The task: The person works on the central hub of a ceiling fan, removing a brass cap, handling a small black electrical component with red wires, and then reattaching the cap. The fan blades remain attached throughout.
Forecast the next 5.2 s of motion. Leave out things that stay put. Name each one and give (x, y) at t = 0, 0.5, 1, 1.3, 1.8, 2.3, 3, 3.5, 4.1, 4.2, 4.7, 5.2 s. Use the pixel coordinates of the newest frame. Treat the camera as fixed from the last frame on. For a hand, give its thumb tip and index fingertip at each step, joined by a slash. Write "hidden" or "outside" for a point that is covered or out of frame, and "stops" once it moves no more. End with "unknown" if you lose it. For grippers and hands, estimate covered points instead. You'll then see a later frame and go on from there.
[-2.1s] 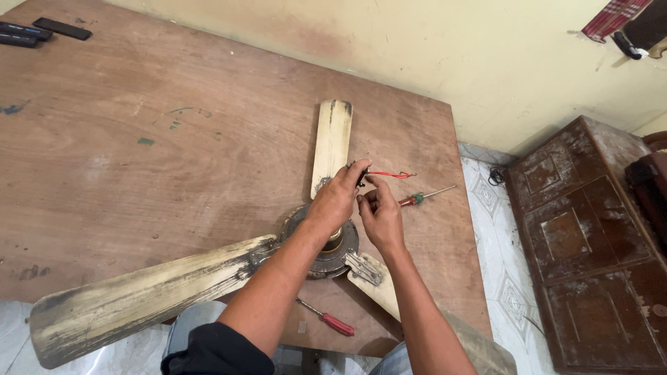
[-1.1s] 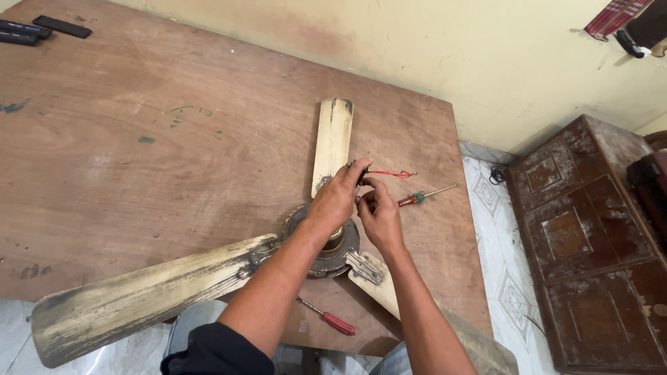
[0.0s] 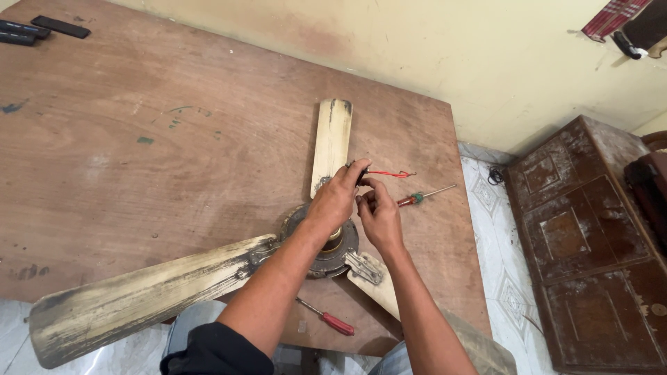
right hand: (360, 198)/(362, 182) (361, 197)/(366, 178) (361, 197)/(368, 177) (361, 197)/(367, 177) (360, 197)/(365, 179) (362, 194)/(361, 181) (362, 184)/(358, 186) (362, 186)/(358, 185) stops

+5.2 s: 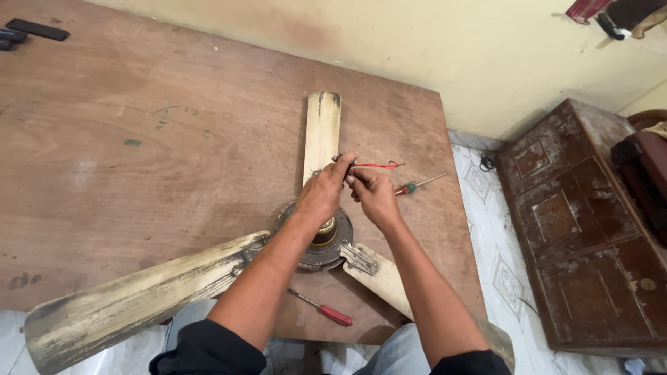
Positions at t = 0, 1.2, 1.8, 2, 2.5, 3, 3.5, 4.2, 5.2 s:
fan downrod with black shackle, brass cap and red wires: (344, 177) (345, 182) (348, 177) (351, 178) (351, 186) (345, 187) (345, 187) (329, 191) (319, 189)
left hand: (335, 182)/(351, 154) (344, 151)/(353, 168) (347, 152)/(353, 166) (346, 149)/(346, 144) (351, 151)/(332, 142) (321, 220)/(318, 206) (306, 279)/(302, 260) (323, 234)/(321, 218) (317, 229)/(317, 214)
right hand: (348, 178)/(345, 175) (350, 178)/(346, 180) (352, 177)/(348, 185) (351, 177)/(346, 186) (358, 246)/(356, 256) (369, 298)/(366, 297) (361, 258)/(361, 250) (334, 237)/(339, 222) (334, 243)/(336, 232)

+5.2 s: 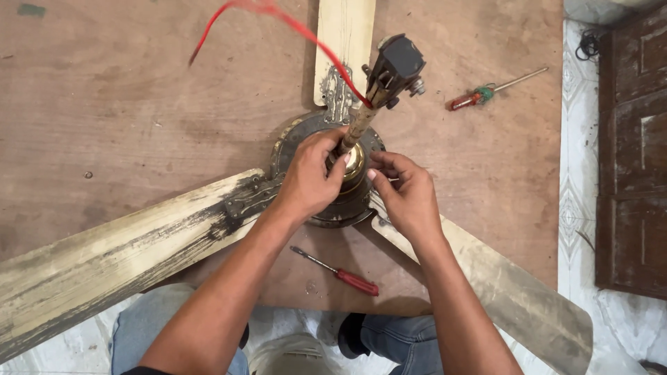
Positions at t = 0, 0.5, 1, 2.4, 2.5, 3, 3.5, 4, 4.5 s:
fan downrod with black shackle, brass cap and red wires: (370, 109) (374, 127) (373, 119) (368, 127) (365, 127) (373, 112) (365, 113) (362, 113) (366, 126)
left hand: (346, 153)/(347, 126) (364, 165)/(350, 138) (356, 157)/(347, 140) (357, 160)/(348, 142) (363, 166)/(344, 150) (350, 156)/(346, 138) (350, 156)/(346, 137) (349, 154)/(346, 134) (359, 166)/(342, 149)
right hand: (370, 174)/(373, 155) (369, 174)/(374, 157) (366, 185)/(373, 176) (365, 186)/(371, 178) (365, 185)/(370, 175) (365, 185)/(372, 176) (364, 187)/(371, 178) stops

